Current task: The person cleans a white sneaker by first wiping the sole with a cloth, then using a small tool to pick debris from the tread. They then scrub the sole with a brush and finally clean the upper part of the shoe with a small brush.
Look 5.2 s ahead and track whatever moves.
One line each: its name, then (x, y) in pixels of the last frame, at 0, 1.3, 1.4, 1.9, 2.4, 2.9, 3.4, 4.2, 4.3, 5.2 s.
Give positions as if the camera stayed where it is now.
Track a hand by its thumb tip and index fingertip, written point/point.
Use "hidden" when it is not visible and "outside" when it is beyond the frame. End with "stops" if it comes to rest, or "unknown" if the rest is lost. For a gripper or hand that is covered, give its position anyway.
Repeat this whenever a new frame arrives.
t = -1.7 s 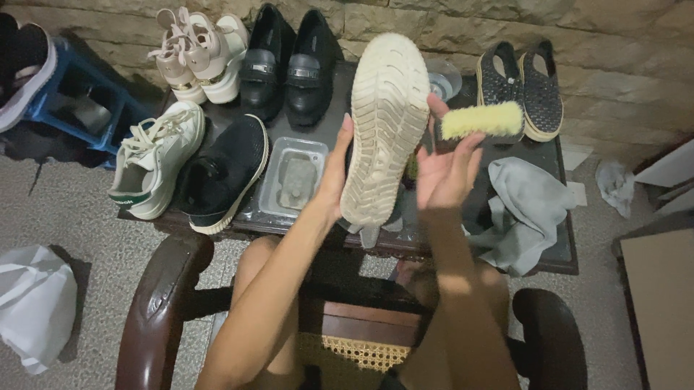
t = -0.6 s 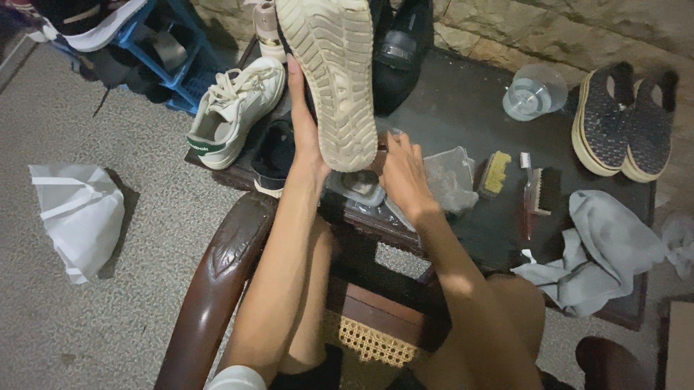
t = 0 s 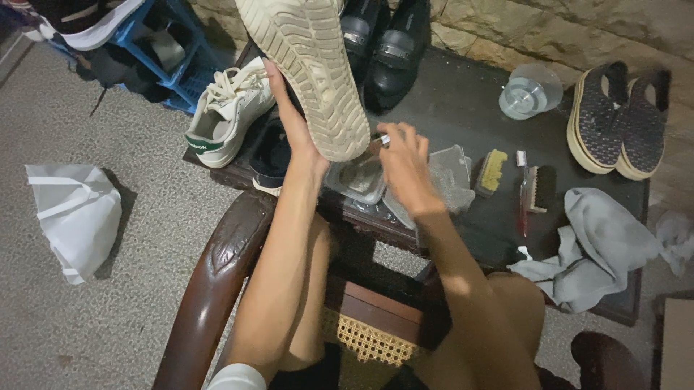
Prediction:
black sneaker with cream sole: (312, 67) (303, 63) (306, 62) (326, 64) (331, 67) (335, 72) (370, 74) (383, 70) (374, 66) (391, 70)
shoe brush with pale yellow bristles: (369, 151) (395, 132) (396, 137) (394, 138) (401, 139) (429, 138) (450, 187) (458, 190) stops
left hand: (268, 69)/(307, 44) (246, 66)/(284, 52) (267, 72)/(299, 42) (287, 64)/(328, 43) (284, 68)/(321, 44) (289, 71)/(324, 47) (329, 73)/(367, 57) (348, 70)/(392, 69) (341, 73)/(386, 69) (359, 73)/(400, 69)
right hand: (395, 169)/(385, 172) (393, 145)/(421, 124) (392, 148)/(416, 124) (385, 152)/(406, 137) (392, 152)/(422, 136) (431, 145)/(467, 114) (439, 198)/(449, 174) (436, 167)/(428, 167) (456, 164)/(448, 162) (425, 161)/(415, 158)

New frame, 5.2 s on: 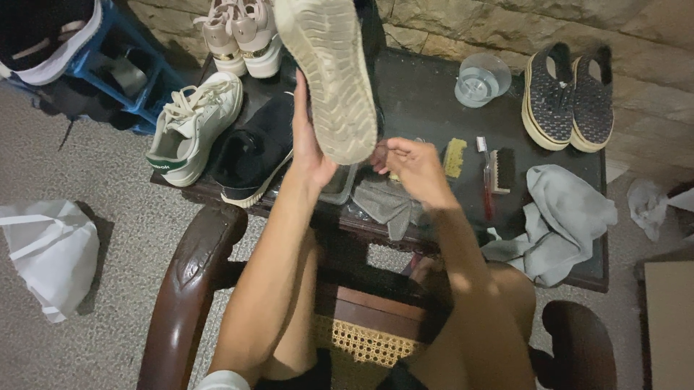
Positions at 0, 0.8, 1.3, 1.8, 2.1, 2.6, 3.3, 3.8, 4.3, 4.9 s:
black sneaker with cream sole: (333, 71) (316, 80) (330, 92) (349, 92) (333, 82) (353, 82) (386, 89) (396, 86) (393, 85) (427, 96)
shoe brush with pale yellow bristles: (399, 179) (399, 179) (399, 179) (399, 179) (399, 179) (399, 179) (399, 179) (399, 179) (415, 180) (481, 117)
left hand: (301, 78)/(343, 70) (300, 89)/(320, 97) (301, 94)/(324, 97) (297, 95)/(326, 91) (300, 85)/(332, 79) (326, 81)/(359, 75) (357, 76)/(388, 79) (370, 76)/(384, 78) (358, 90)/(380, 102) (402, 102)/(395, 123)
right hand: (384, 156)/(374, 154) (464, 131)/(461, 121) (491, 121)/(497, 109) (410, 177)/(396, 196) (530, 117)/(511, 129) (428, 197)/(422, 216) (476, 126)/(484, 124) (452, 163)/(468, 94) (427, 197)/(421, 152) (464, 142)/(467, 111)

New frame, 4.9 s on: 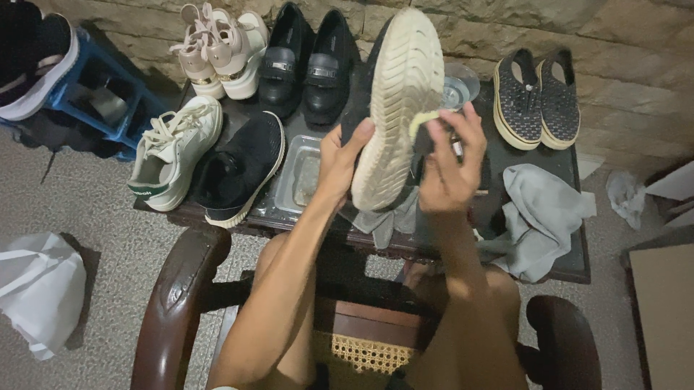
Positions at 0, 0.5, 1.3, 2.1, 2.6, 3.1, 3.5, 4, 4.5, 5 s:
black sneaker with cream sole: (395, 108) (385, 111) (379, 124) (377, 147) stops
shoe brush with pale yellow bristles: (436, 128) (418, 138) (422, 151) (413, 148) (397, 146) (385, 163) (415, 136) (401, 157) (387, 173) (382, 174)
left hand: (371, 116)/(367, 136) (347, 97)/(363, 143) (341, 102)/(349, 100) (382, 102)/(372, 81) (377, 101)/(380, 104) (370, 102)/(369, 119) (379, 101)/(379, 118) (378, 107)/(373, 127) (374, 110)/(370, 131) (372, 108)/(369, 128)
right hand: (429, 151)/(428, 121) (377, 153)/(414, 113) (412, 175)/(426, 132) (377, 161)/(390, 135) (365, 152)/(373, 136) (357, 170)/(358, 162) (386, 137)/(391, 125) (363, 158)/(368, 157) (355, 175)/(353, 168) (348, 177)/(350, 170)

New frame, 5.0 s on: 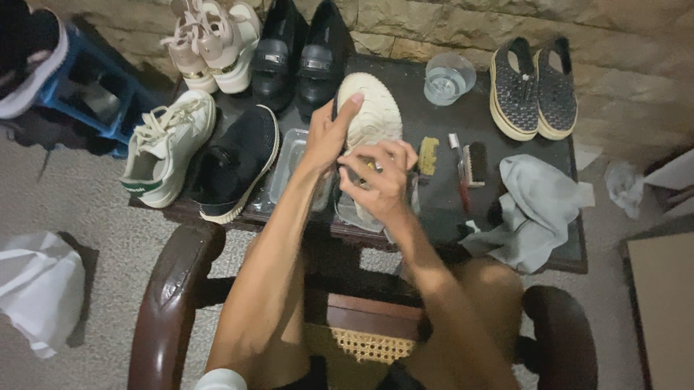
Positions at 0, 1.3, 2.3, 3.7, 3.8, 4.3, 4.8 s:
shoe brush with pale yellow bristles: (372, 165) (365, 167) (372, 159) (398, 134) (361, 165) (397, 132) (379, 158)
left hand: (361, 97)/(359, 118) (364, 97)/(363, 115) (369, 101)/(364, 123) (371, 95)/(374, 82) (368, 92)/(372, 83) (378, 102)/(377, 81) (380, 103)/(377, 80)
right hand: (338, 169)/(340, 162) (333, 173)/(334, 170) (338, 166)/(340, 163) (372, 126)/(376, 123) (335, 163)/(332, 159) (369, 126)/(373, 118) (353, 154)/(348, 159)

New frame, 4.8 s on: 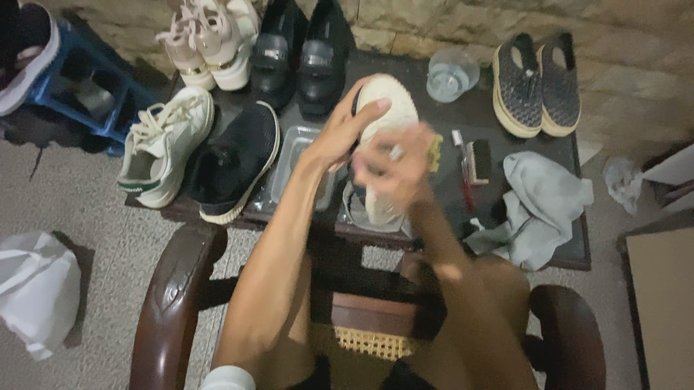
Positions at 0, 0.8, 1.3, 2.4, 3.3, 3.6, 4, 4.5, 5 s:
shoe brush with pale yellow bristles: (388, 158) (376, 172) (407, 142) (401, 140) (409, 145) (408, 150) (396, 153) (396, 156) (424, 127)
right hand: (361, 154)/(356, 159) (342, 177)/(343, 173) (381, 135)/(384, 128) (373, 136)/(374, 130) (384, 138)/(385, 137) (379, 145)/(381, 144) (359, 155)/(365, 153) (360, 155)/(364, 153) (398, 117)/(402, 110)

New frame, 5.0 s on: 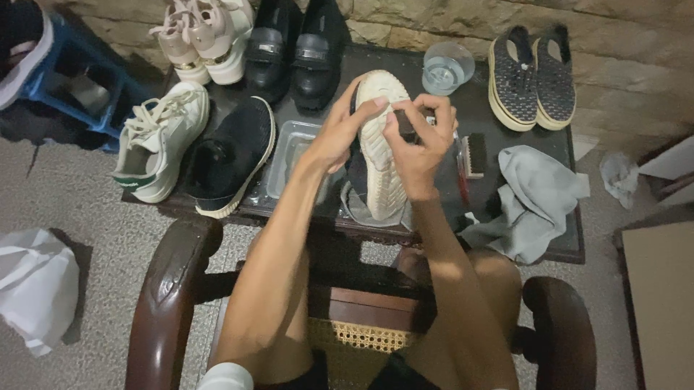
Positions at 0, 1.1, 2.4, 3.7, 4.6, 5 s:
shoe brush with pale yellow bristles: (416, 120) (399, 155) (393, 156) (414, 132) (424, 126) (421, 130)
right hand: (390, 111)/(394, 103) (369, 145)/(376, 143) (363, 144)/(374, 137) (383, 122)/(381, 120) (399, 117)/(400, 118) (394, 116)/(393, 113)

